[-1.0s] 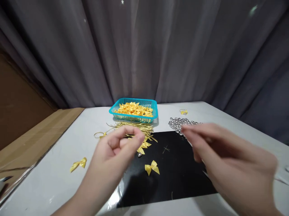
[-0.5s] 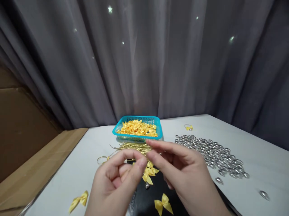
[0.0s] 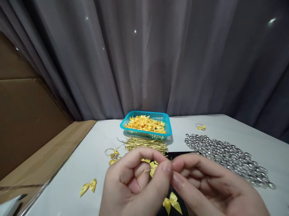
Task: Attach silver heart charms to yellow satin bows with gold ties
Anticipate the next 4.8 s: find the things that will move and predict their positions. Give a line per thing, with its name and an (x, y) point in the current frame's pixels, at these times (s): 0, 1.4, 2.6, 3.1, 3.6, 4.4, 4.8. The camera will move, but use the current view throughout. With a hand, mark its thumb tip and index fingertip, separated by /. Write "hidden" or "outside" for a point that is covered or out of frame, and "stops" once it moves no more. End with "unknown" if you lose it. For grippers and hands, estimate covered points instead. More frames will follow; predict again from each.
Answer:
thin gold tie: hidden (173, 166) (165, 165) (166, 164) (168, 164) stops
sewing needle: (172, 160) hidden hidden (173, 165) (172, 165) hidden hidden
right hand: (159, 174)/(163, 174) (176, 159)/(176, 177) (166, 164)/(165, 174) (162, 173)/(167, 180) (160, 176)/(166, 180) stops

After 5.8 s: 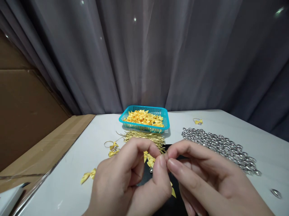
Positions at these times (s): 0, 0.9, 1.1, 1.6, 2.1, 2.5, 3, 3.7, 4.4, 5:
thin gold tie: (164, 154) (164, 154) (164, 154) (163, 154) (163, 154) (163, 153) (163, 154) (164, 154) (166, 153) (170, 153)
left hand: (151, 157)/(155, 160) (152, 157)/(156, 160) (151, 158)/(155, 160) (151, 158)/(155, 159) (153, 157)/(156, 159) (152, 157)/(156, 159) (153, 158)/(157, 160) (154, 159)/(158, 161) (153, 156)/(159, 159) (168, 160)/(161, 156)
right hand: (157, 160)/(163, 168) (161, 160)/(165, 170) (161, 160)/(165, 170) (163, 160)/(165, 170) (163, 159)/(164, 168) (161, 159)/(164, 169) (160, 159)/(164, 168) (164, 160)/(165, 171) (166, 160)/(175, 177) (174, 152)/(174, 157)

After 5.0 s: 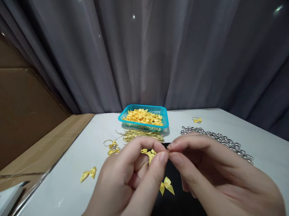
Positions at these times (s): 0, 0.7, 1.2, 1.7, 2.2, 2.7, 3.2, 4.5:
sewing needle: (170, 150) (174, 148) (174, 145) (169, 149) (170, 144) (166, 153) (166, 153) hidden
left hand: (166, 158)/(159, 154) (160, 156)/(169, 157) (158, 159)/(164, 161) (167, 155)/(159, 155) (155, 155)/(161, 157) stops
right hand: (172, 149)/(171, 154) (173, 147)/(171, 157) (171, 144)/(171, 152) (168, 148)/(167, 156) (169, 147)/(167, 153) (162, 155)/(167, 166) (163, 157)/(167, 166) (168, 149)/(168, 155)

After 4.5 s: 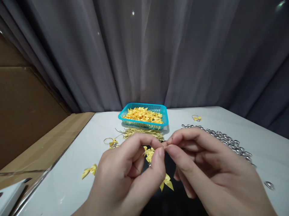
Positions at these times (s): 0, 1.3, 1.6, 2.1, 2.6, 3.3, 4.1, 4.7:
left hand: (157, 150)/(161, 153) (158, 153)/(162, 154) (167, 149)/(160, 158) (159, 148)/(156, 153) (154, 148)/(157, 151) (155, 150)/(158, 153) (160, 150)/(159, 151) (155, 153)/(158, 152)
right hand: (167, 144)/(167, 149) (168, 146)/(167, 157) (171, 144)/(169, 151) (165, 147)/(163, 155) (165, 150)/(162, 162) (165, 153)/(162, 165) stops

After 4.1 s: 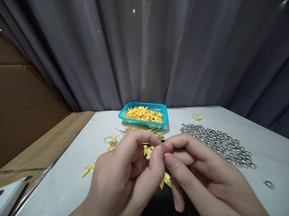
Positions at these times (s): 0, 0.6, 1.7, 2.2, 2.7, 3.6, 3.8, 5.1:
thin gold tie: (162, 144) (162, 144) (161, 163) (150, 140) (154, 146) (124, 160) (126, 161) (125, 157)
left hand: (161, 149)/(159, 150) (154, 151)/(158, 150) (152, 147)/(154, 140) (161, 135)/(164, 142) (160, 136)/(152, 152) (128, 132)/(119, 135) (131, 135)/(122, 140) (122, 123)/(114, 132)
right hand: (166, 152)/(163, 162) (164, 151)/(162, 163) (166, 138)/(163, 144) (163, 142)/(161, 147) (162, 141)/(160, 145) (152, 173)/(134, 161) (148, 188)/(129, 177) (153, 145)/(152, 149)

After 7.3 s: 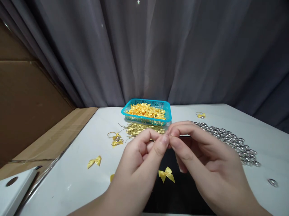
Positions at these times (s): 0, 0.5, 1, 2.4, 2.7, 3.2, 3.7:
thin gold tie: (168, 136) (154, 172) (155, 172) (170, 138) (174, 142) (172, 145) (170, 142)
left hand: (170, 133)/(168, 153) (170, 132)/(161, 152) (165, 132)/(158, 152) (170, 138)/(168, 158) (175, 139)/(167, 159) (175, 139)/(166, 152) (167, 143)/(163, 152)
right hand: (172, 137)/(170, 145) (169, 139)/(170, 143) (169, 134)/(167, 142) (172, 141)/(172, 144) (173, 141)/(176, 149) (173, 138)/(173, 145) (168, 149)/(167, 151)

